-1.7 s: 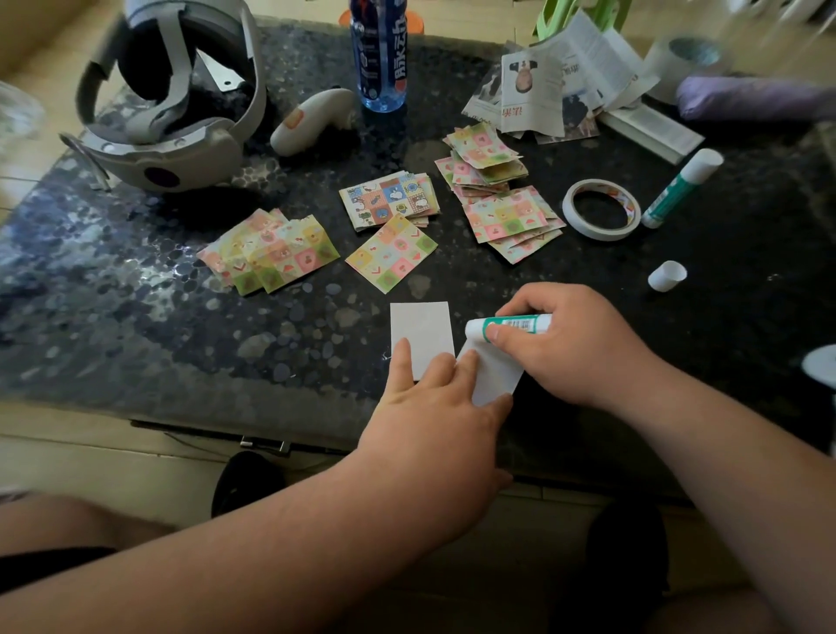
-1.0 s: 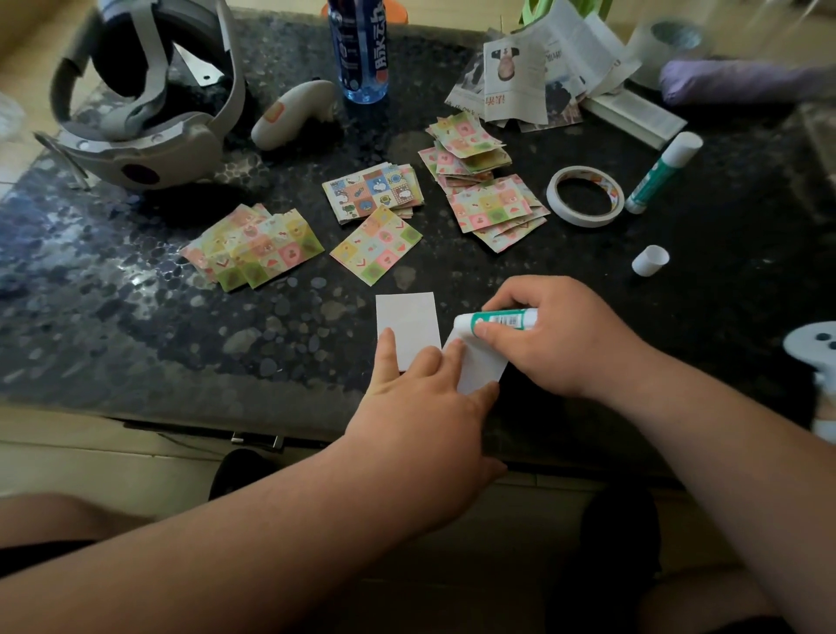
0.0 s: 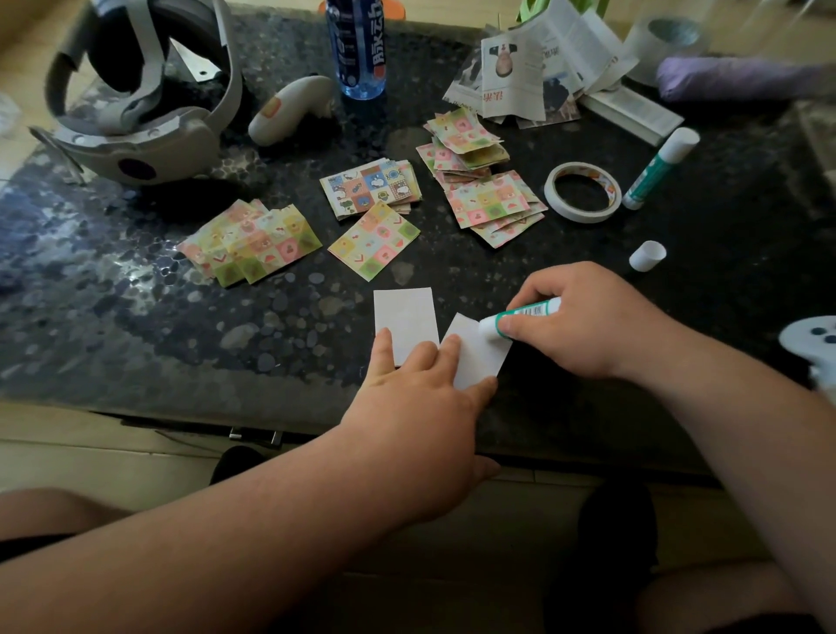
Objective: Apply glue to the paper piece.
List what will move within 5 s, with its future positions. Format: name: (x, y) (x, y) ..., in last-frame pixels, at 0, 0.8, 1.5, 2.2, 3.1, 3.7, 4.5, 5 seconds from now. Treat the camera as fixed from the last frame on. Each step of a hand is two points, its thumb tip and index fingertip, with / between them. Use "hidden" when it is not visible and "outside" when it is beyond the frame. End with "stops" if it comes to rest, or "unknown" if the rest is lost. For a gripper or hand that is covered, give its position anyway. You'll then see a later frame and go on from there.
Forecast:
green and white glue stick: (521, 315) (557, 298) (547, 309) (526, 337) (517, 346) (519, 345) (503, 360) (494, 359)
left hand: (504, 448)/(505, 357) (507, 448)/(505, 358) (461, 366)/(471, 325) (464, 369)/(483, 323) (462, 366)/(484, 323) (457, 361)/(483, 323) (463, 405)/(464, 361) (469, 502)/(447, 395)
right hand: (493, 322)/(510, 324) (526, 307)/(532, 307) (524, 298)/(534, 308) (501, 339)/(518, 339) (488, 360)/(506, 352) (491, 360)/(506, 349) (473, 382)/(484, 370) (464, 379)/(477, 370)

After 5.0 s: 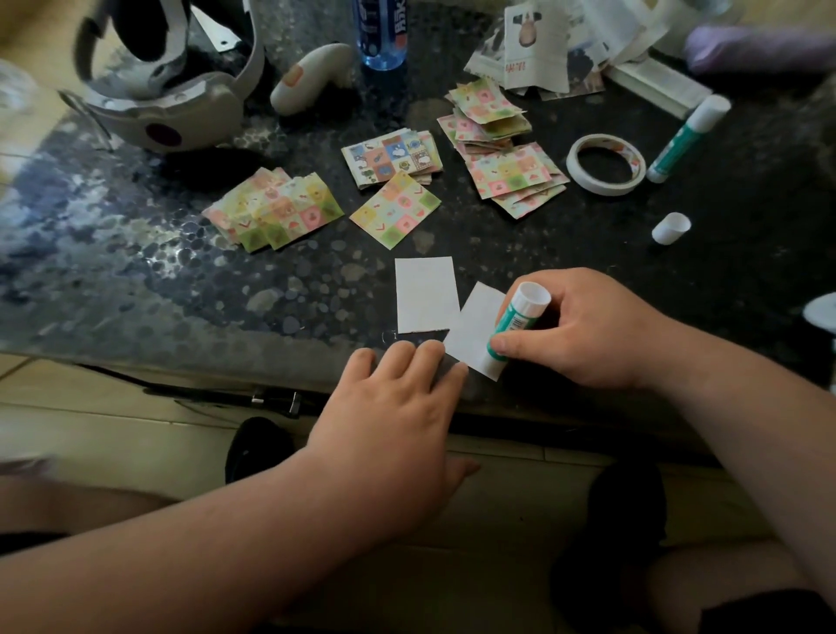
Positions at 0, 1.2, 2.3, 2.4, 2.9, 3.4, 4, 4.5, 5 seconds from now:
green and white glue stick: (517, 322) (499, 314) (487, 307) (481, 313) (471, 313) (498, 289) (497, 294) (501, 284) (505, 273)
left hand: (490, 458)/(469, 357) (505, 466)/(495, 346) (489, 460)/(498, 350) (490, 463)/(499, 350) (490, 463)/(495, 349) (493, 452)/(496, 348) (495, 442)/(503, 344) (496, 442)/(503, 340) (499, 446)/(499, 346)
right hand: (487, 340)/(499, 333) (472, 331)/(478, 323) (459, 319)/(473, 313) (454, 324)/(467, 316) (445, 324)/(462, 316) (470, 300)/(486, 296) (473, 305)/(481, 298) (476, 294)/(492, 289) (479, 282)/(496, 279)

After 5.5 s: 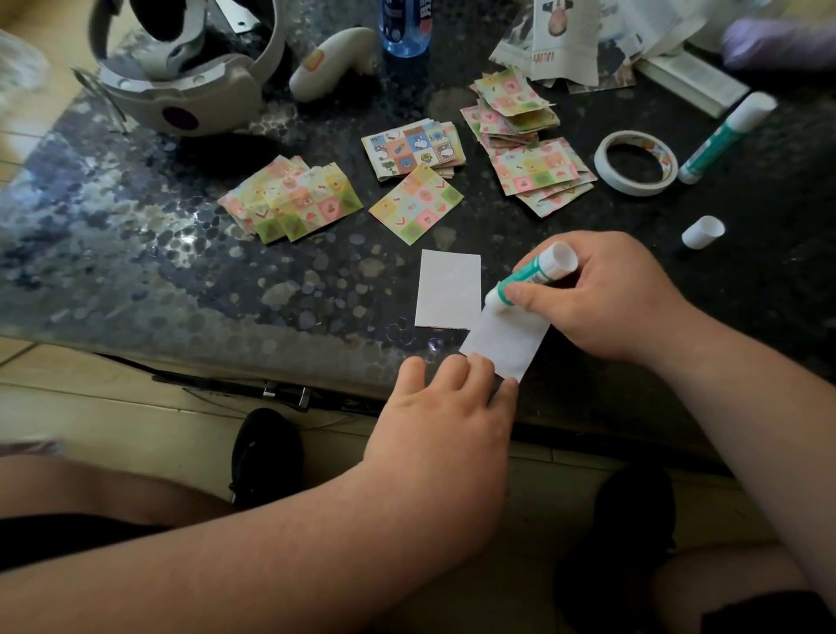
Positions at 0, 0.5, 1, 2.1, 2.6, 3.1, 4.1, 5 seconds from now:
green and white glue stick: (532, 276) (574, 228) (568, 256) (544, 272) (576, 281) (623, 235) (528, 283) (625, 254)
left hand: (518, 453)/(527, 347) (518, 453)/(528, 345) (518, 447)/(523, 357) (551, 464)/(526, 343) (551, 464)/(534, 337) (544, 466)/(533, 335) (545, 469)/(530, 339) (543, 460)/(531, 339)
right hand: (504, 285)/(519, 277) (544, 225)/(557, 238) (543, 257)/(553, 258) (516, 279)/(527, 277) (549, 285)/(571, 284) (600, 228)/(621, 245) (501, 292)/(514, 288) (600, 248)/(621, 261)

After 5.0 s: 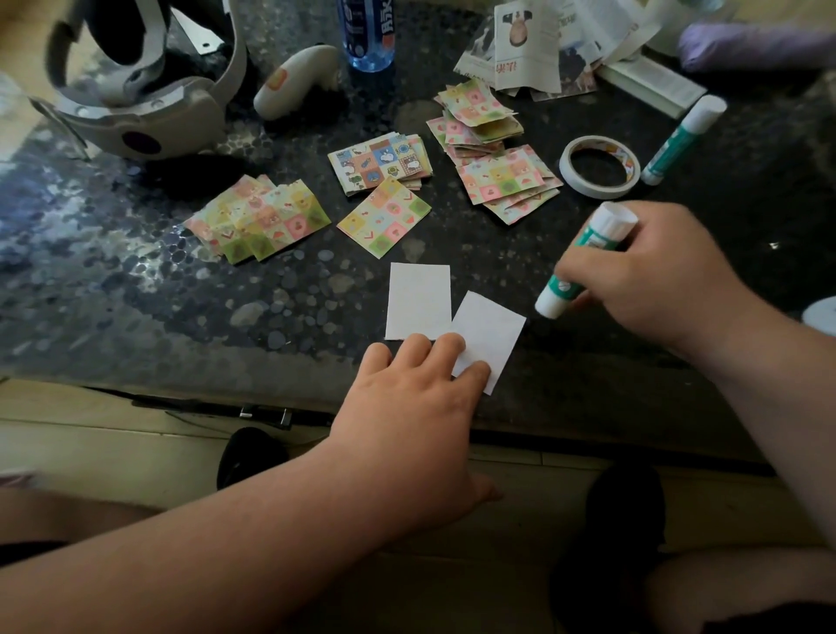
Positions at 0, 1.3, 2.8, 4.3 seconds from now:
green and white glue stick: (584, 260) (483, 314) (491, 330) (707, 159)
left hand: (515, 470)/(499, 348) (499, 450)/(482, 360) (496, 470)/(497, 355) (490, 467)/(489, 367)
right hand: (560, 255)/(581, 267) (459, 330)/(468, 318) (467, 344)/(475, 334) (725, 123)/(670, 149)

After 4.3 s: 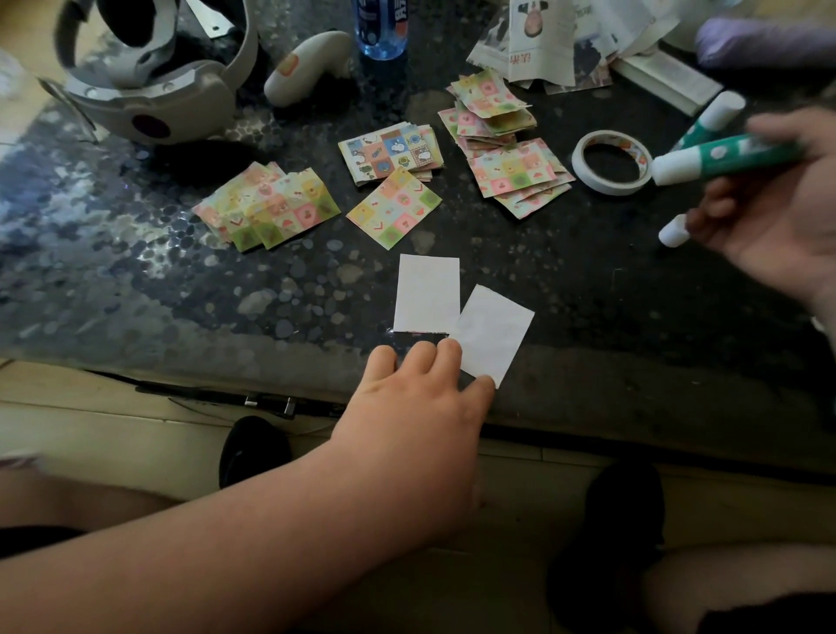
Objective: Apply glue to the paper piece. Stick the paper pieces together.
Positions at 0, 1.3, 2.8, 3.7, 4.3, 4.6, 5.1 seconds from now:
green and white glue stick: (726, 156) (598, 249) (609, 234) stops
white-backed paper piece: (491, 335) (496, 337) (463, 331) (377, 291) (385, 299) (414, 306) (442, 323)
paper piece with blue and red cartoon pattern and white back: (427, 294) (427, 294) (427, 294) (427, 294) (457, 297) (504, 302) (511, 301)
left hand: (496, 461)/(498, 361) (506, 316)/(484, 250) (473, 303)/(475, 299) (394, 279)/(387, 265) (412, 286)/(397, 274) (430, 285)/(407, 239) (462, 290)/(463, 293)
right hand: (747, 119)/(688, 145) (570, 293)/(594, 240) (491, 326)/(495, 321) (453, 229)/(465, 226) (456, 278)/(465, 280) (499, 272)/(486, 282) (505, 275)/(502, 284)

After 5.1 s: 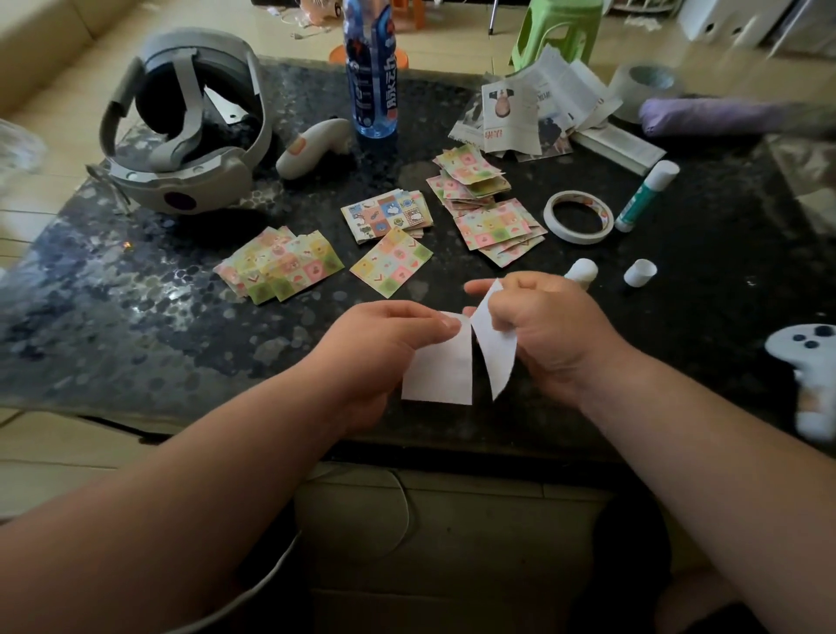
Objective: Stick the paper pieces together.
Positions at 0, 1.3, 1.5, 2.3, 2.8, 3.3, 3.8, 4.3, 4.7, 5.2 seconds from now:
white-backed paper piece: (439, 359) (434, 347) (435, 333) (442, 278) (468, 257) (483, 268) (485, 263) (478, 264) (485, 265) (488, 270)
paper piece with blue and red cartoon pattern and white back: (495, 339) (474, 297) (476, 276) (512, 285) (564, 256) (545, 262) (546, 258) (546, 256) (539, 269) (540, 269)
left hand: (455, 331)/(455, 334) (439, 300)/(443, 307) (442, 274)/(445, 282) (449, 253)/(423, 216) (467, 247)/(470, 228) (482, 247)/(478, 243) (475, 233)/(472, 244) (464, 234)/(469, 241) (483, 241)/(485, 246) (485, 243)/(491, 246)
right hand: (489, 317)/(487, 325) (472, 281)/(473, 281) (475, 262)/(472, 264) (513, 273)/(498, 261) (551, 255)/(536, 224) (537, 263)/(513, 239) (540, 254)/(506, 237) (538, 252)/(526, 236) (534, 265)/(512, 247) (533, 244)/(504, 243)

